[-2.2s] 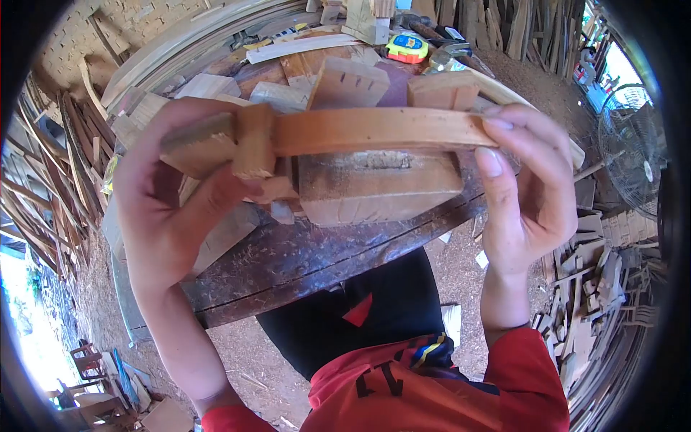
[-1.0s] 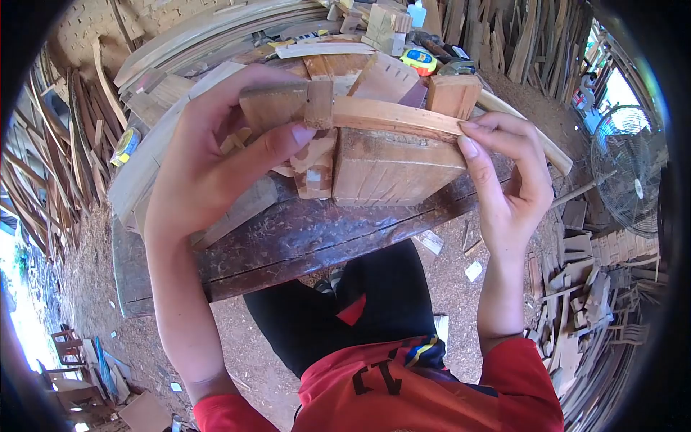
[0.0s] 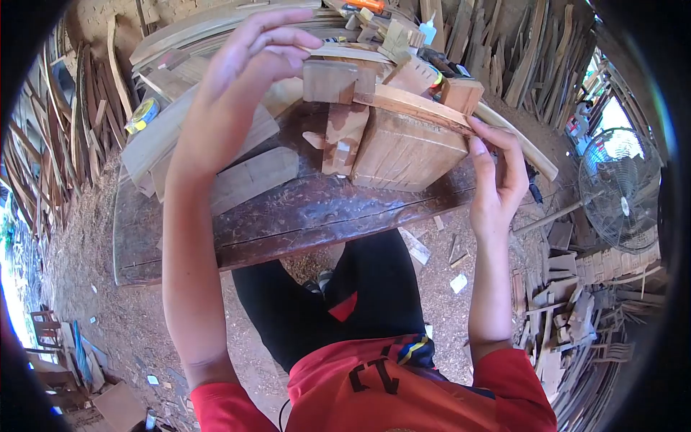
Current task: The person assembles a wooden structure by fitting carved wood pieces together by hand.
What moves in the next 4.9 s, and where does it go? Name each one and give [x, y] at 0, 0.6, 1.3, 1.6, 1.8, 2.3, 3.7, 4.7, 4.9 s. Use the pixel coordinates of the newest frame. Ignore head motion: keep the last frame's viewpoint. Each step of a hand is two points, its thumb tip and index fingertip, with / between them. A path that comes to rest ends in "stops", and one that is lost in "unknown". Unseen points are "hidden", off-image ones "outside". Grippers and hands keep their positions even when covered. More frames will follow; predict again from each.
curved wooden strip: [418, 106] [423, 107] [413, 103] [419, 110] [431, 116] hidden [436, 114] [417, 111] [419, 109]
left hand: [286, 61]/[306, 21] [282, 146]/[274, 122] [286, 148]/[276, 155] [276, 160]/[270, 157] [294, 170]/[289, 165] [315, 183]/[314, 171] [301, 186]/[298, 167] [330, 134]/[311, 108] [329, 141]/[317, 112]
right hand: [475, 143]/[473, 125] [470, 149]/[476, 124] [443, 146]/[472, 119] [423, 158]/[471, 122] [423, 160]/[481, 127] unknown

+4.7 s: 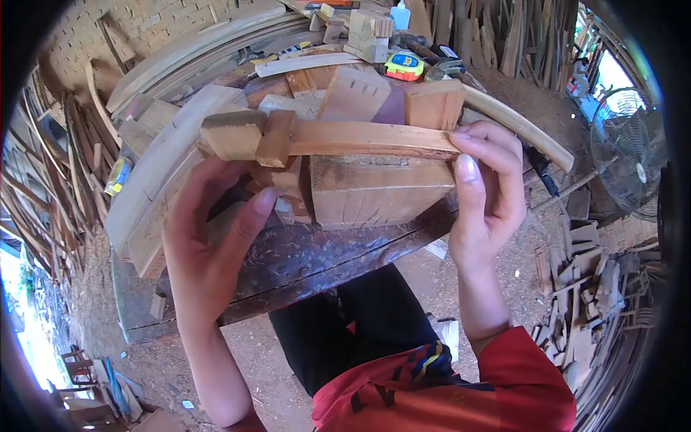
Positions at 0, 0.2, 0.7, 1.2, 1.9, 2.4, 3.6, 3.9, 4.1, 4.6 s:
curved wooden strip: [374, 138] [374, 138] [384, 140] [381, 139] [376, 145] [375, 140] [371, 124] [392, 56] [398, 89] [371, 136]
carved stained wooden post with block head: [270, 158] [268, 160] [276, 167] [276, 167] [274, 164] [275, 158] [243, 150] [227, 88] [239, 106] [266, 142]
left hand: [264, 200]/[241, 168] [270, 202]/[251, 168] [280, 203]/[253, 156] [275, 205]/[250, 158] [277, 201]/[250, 154] [276, 193]/[251, 153] [241, 190]/[208, 148] [216, 148]/[188, 97] [224, 160]/[199, 100] [255, 184]/[234, 125]
right hand: [458, 163]/[458, 138] [456, 162]/[461, 139] [464, 158]/[464, 135] [461, 161]/[465, 139] [452, 161]/[464, 137] [452, 159]/[464, 141] [478, 153]/[496, 117] [498, 109]/[513, 59] [489, 136]/[509, 89] [450, 168]/[459, 129]

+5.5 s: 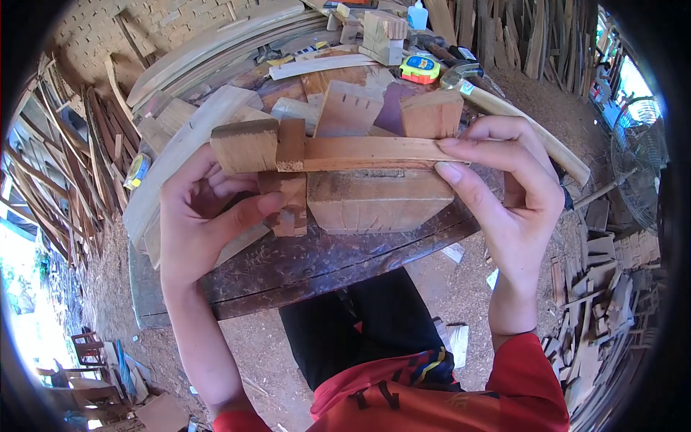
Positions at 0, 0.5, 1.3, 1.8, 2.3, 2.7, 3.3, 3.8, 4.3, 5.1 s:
curved wooden strip: [373, 152] [374, 156] [375, 184] [373, 184] [374, 182] [374, 184] [373, 183] [374, 180] [375, 178] [370, 196]
carved stained wooden post with block head: [278, 171] [277, 173] [276, 196] [280, 197] [281, 192] [280, 194] [280, 194] [281, 195] [282, 196] [273, 228]
left hand: [272, 206]/[256, 137] [272, 209]/[258, 140] [273, 232]/[252, 173] [274, 233]/[255, 173] [275, 226]/[254, 168] [276, 228]/[254, 170] [274, 229]/[256, 167] [268, 225]/[259, 168] [269, 227]/[261, 176] [260, 254]/[264, 201]
right hand: [451, 177]/[455, 151] [455, 181]/[457, 157] [452, 208]/[456, 181] [445, 210]/[455, 184] [447, 201]/[453, 183] [447, 204]/[452, 184] [447, 203]/[452, 180] [448, 203]/[454, 179] [455, 204]/[457, 184] [442, 236]/[452, 209]

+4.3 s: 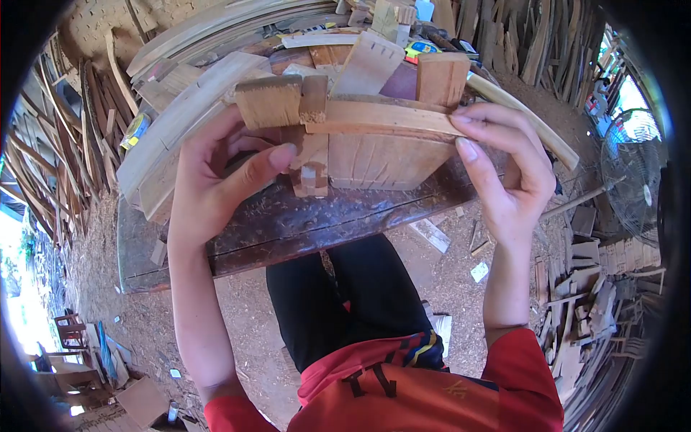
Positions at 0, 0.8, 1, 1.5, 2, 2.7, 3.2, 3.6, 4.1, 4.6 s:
carved stained wooden post with block head: [302, 127] [293, 152] [282, 153] [281, 154] [286, 153] [296, 145] [296, 144] [293, 136] [284, 129] [290, 133]
left hand: [288, 153]/[282, 110] [279, 171]/[283, 131] [273, 177]/[281, 140] [270, 175]/[283, 138] [272, 172]/[285, 135] [276, 159]/[277, 115] [274, 156]/[277, 110] [275, 154]/[266, 107] [271, 150]/[258, 101] [274, 157]/[267, 109]
right hand: [461, 145]/[463, 124] [453, 163]/[463, 137] [449, 158]/[458, 133] [447, 158]/[455, 132] [449, 152]/[453, 128] [454, 149]/[458, 126] [453, 160]/[460, 129] [454, 148]/[458, 133] stops

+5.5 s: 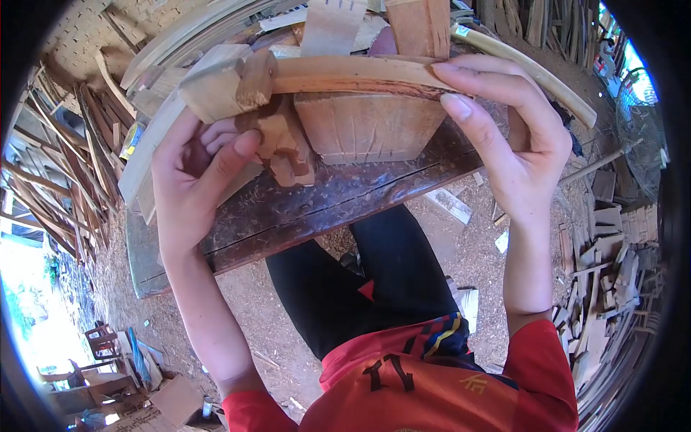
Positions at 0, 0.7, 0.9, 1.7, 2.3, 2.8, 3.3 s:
carved stained wooden post with block head: [257, 109] [258, 106] [259, 105] [260, 103] [265, 97] [265, 101] [267, 104]
left hand: [251, 142]/[234, 88] [255, 132]/[242, 85] [254, 134]/[241, 87] [253, 129]/[241, 84] [258, 126]/[250, 85] [260, 133]/[252, 85] [252, 129]/[252, 89]

